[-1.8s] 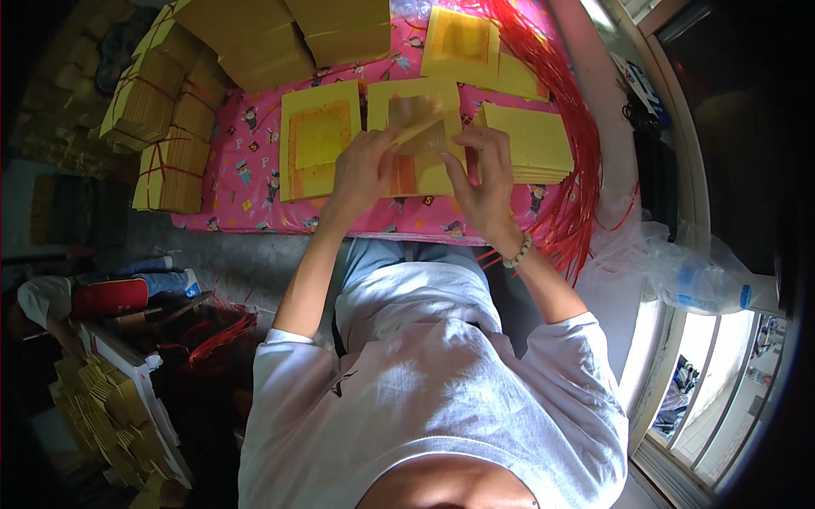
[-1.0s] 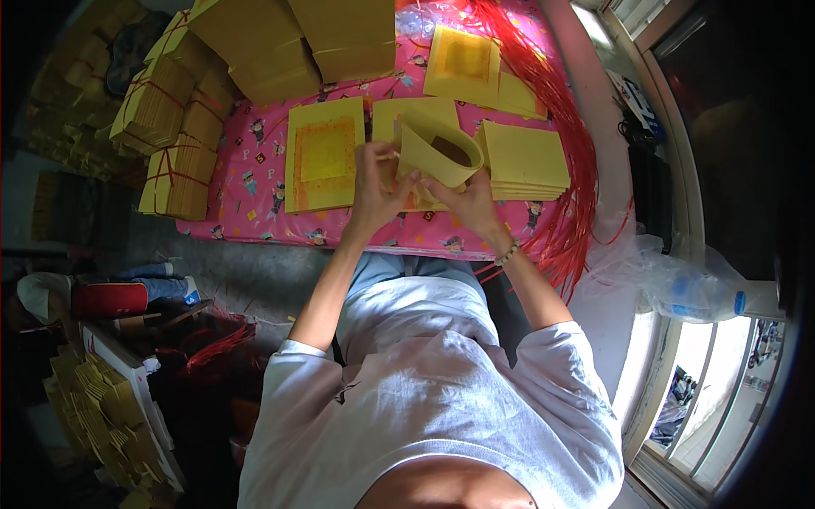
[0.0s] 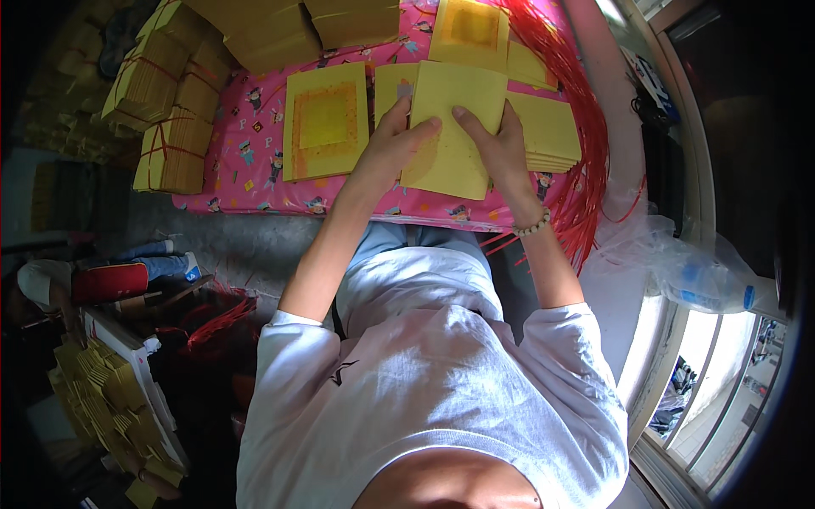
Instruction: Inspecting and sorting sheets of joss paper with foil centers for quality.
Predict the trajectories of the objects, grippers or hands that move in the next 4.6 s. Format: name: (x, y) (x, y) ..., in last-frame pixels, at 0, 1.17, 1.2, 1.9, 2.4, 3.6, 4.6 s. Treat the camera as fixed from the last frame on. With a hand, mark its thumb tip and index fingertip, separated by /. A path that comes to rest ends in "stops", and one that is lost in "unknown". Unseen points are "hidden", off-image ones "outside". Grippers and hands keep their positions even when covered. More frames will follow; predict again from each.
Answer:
bunch of yellow silver-foil joss paper: (453, 129) (455, 127) (453, 126) (450, 127) (464, 148) (469, 156) (493, 177)
left hand: (440, 121)/(440, 101) (438, 109)/(439, 96) (437, 106)/(439, 94) (435, 111)/(435, 96) (445, 137)/(442, 114) (453, 141)/(453, 120) (467, 159)/(464, 141)
right hand: (458, 111)/(469, 98) (468, 116)/(462, 118) (467, 114)/(461, 118) (475, 109)/(460, 114) (499, 114)/(484, 116) (494, 180)/(484, 177) (531, 173)/(516, 171)

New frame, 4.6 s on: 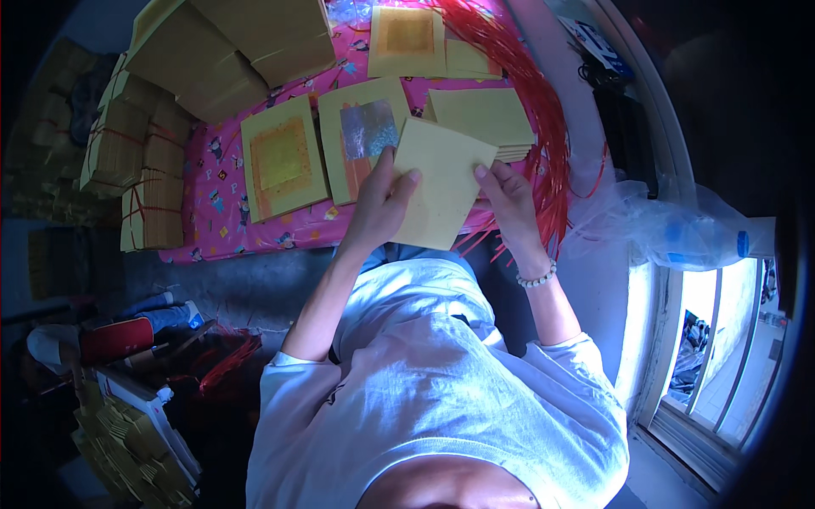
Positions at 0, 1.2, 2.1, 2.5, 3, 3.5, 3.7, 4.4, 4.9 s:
bunch of yellow silver-foil joss paper: (439, 182) (481, 117) (479, 128) (478, 123) (475, 115) stops
left hand: (412, 169)/(408, 152) (449, 111)/(432, 89) (446, 128)/(426, 99) (444, 119)/(425, 95) (376, 164)/(367, 143) (362, 202)/(359, 185) (362, 197)/(359, 188) (361, 189)/(356, 187) (360, 190)/(356, 189)
right hand: (480, 168)/(467, 169) (520, 123)/(520, 128) (516, 134)/(525, 130) (518, 128)/(522, 125) (525, 109)/(530, 101) (402, 193)/(393, 176) (399, 187)/(403, 180) (395, 179)/(401, 175) (396, 179)/(401, 176)

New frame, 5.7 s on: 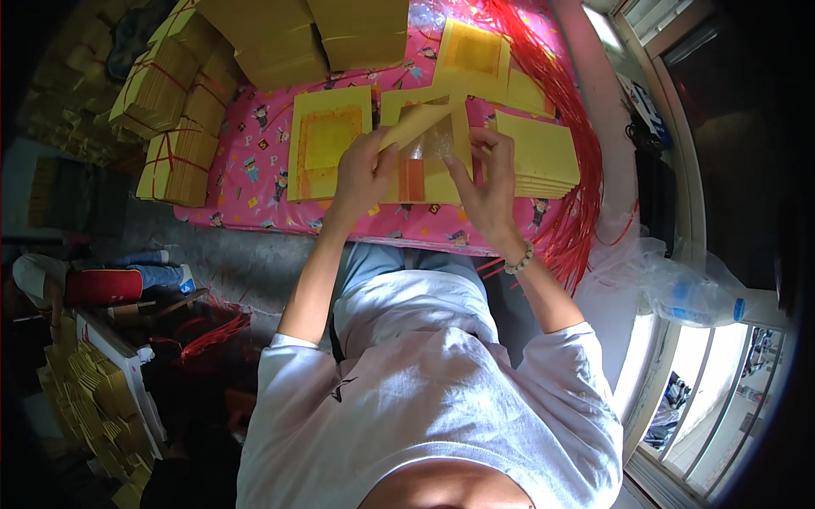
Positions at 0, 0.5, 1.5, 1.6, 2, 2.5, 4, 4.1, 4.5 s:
bunch of yellow silver-foil joss paper: (424, 125) (433, 140) (440, 152) (440, 152) (441, 153) (450, 161) (445, 157) (447, 158) (450, 164)
left hand: (392, 154)/(396, 131) (404, 167)/(411, 156) (421, 138)/(429, 130) (422, 136)/(431, 130) (423, 141)/(428, 128) (432, 155)/(427, 132) (426, 139)/(421, 130) (427, 145)/(419, 135) (430, 149)/(423, 139)
right hand: (446, 166)/(473, 131) (421, 188)/(446, 127) (452, 146)/(447, 135) (454, 144)/(447, 136) (454, 145)/(447, 135) (473, 151)/(463, 135) (468, 136)/(452, 134) (472, 142)/(456, 136) (476, 154)/(463, 141)

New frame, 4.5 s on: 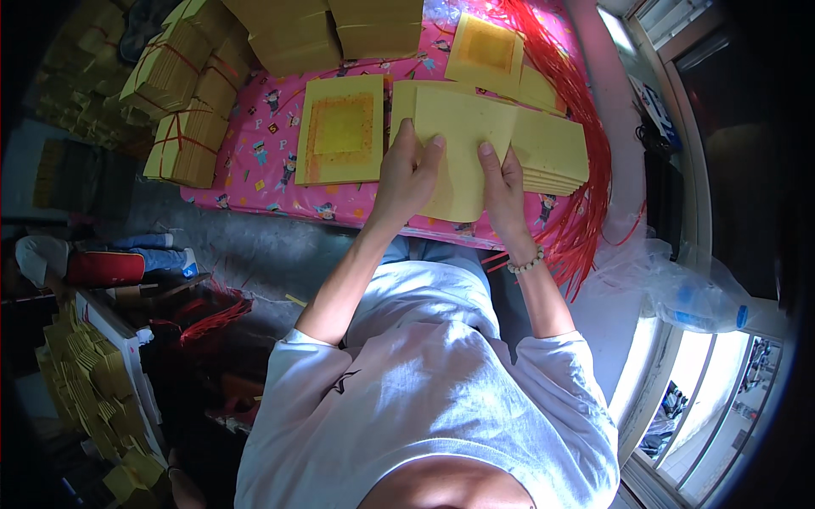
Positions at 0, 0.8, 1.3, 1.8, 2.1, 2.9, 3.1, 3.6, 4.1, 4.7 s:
bunch of yellow silver-foil joss paper: (460, 154) (461, 156) (449, 148) (447, 147) (443, 158) (445, 167) (447, 165) (449, 161) (451, 158) (464, 216)
left hand: (440, 138)/(433, 128) (440, 140)/(433, 126) (438, 125)/(437, 112) (433, 127)/(433, 116) (430, 138)/(430, 120) (432, 147)/(433, 131) (432, 144)/(433, 130) (436, 140)/(437, 128) (439, 138)/(436, 120) (467, 188)/(469, 170)
right hand: (486, 144)/(473, 132) (484, 154)/(473, 138) (478, 121)/(465, 114) (473, 117)/(460, 113) (481, 119)/(467, 114) (469, 168)/(458, 171) (469, 174)/(458, 176) (470, 189)/(459, 189) (469, 206)/(461, 208) (504, 211)/(499, 202)

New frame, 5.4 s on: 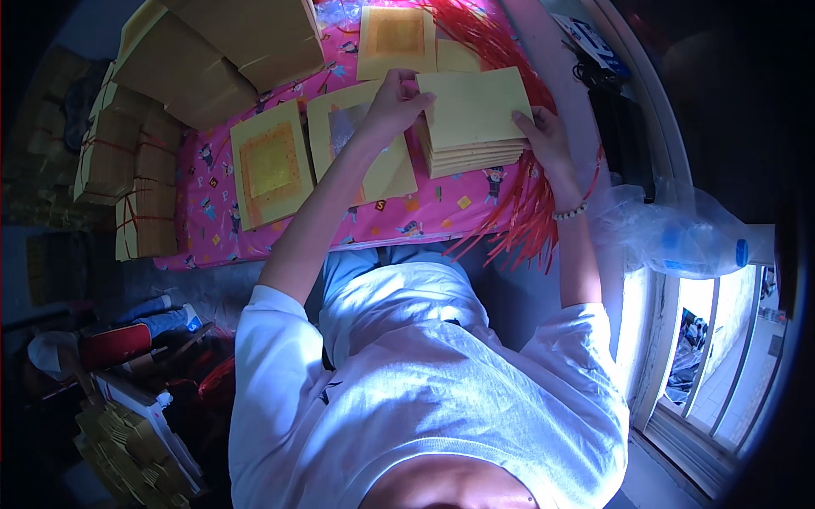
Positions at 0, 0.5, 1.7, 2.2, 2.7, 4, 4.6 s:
left hand: (434, 94)/(416, 76) (430, 117)/(413, 97) (427, 119)/(429, 114) (353, 196)/(345, 176) (350, 206)/(347, 193) (358, 192)/(355, 177) (317, 183)/(325, 157)
right hand: (514, 112)/(515, 113) (508, 126)/(508, 126) (508, 120)/(515, 114) (428, 164)/(421, 149) (387, 199)/(389, 186) (384, 182)/(387, 178) (360, 181)/(394, 108)

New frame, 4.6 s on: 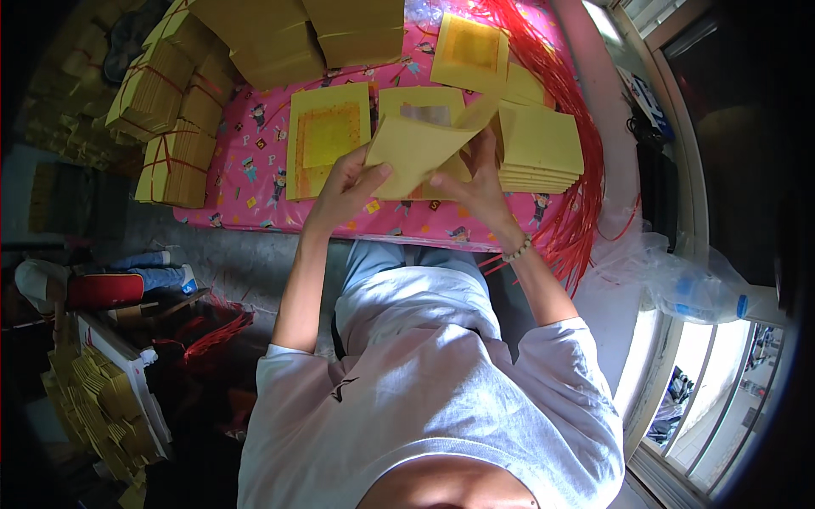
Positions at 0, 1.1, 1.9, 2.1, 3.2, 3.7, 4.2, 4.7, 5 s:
bunch of yellow silver-foil joss paper: (427, 146) (441, 148) (446, 149) (445, 149) (456, 162) (462, 167) (463, 170) (468, 174) (470, 175)
left hand: (389, 168)/(399, 145) (420, 160)/(413, 139) (430, 141)/(435, 127) (431, 140)/(437, 127) (436, 149)/(433, 131) (441, 155)/(439, 135) (445, 158)/(438, 136) (446, 166)/(425, 122) (451, 170)/(448, 139)
right hand: (429, 177)/(473, 117) (435, 174)/(455, 138) (457, 139)/(451, 133) (461, 132)/(455, 128) (464, 159)/(463, 142) (469, 167)/(470, 148) (468, 172)/(469, 151) (472, 185)/(472, 165) (473, 186)/(473, 165)

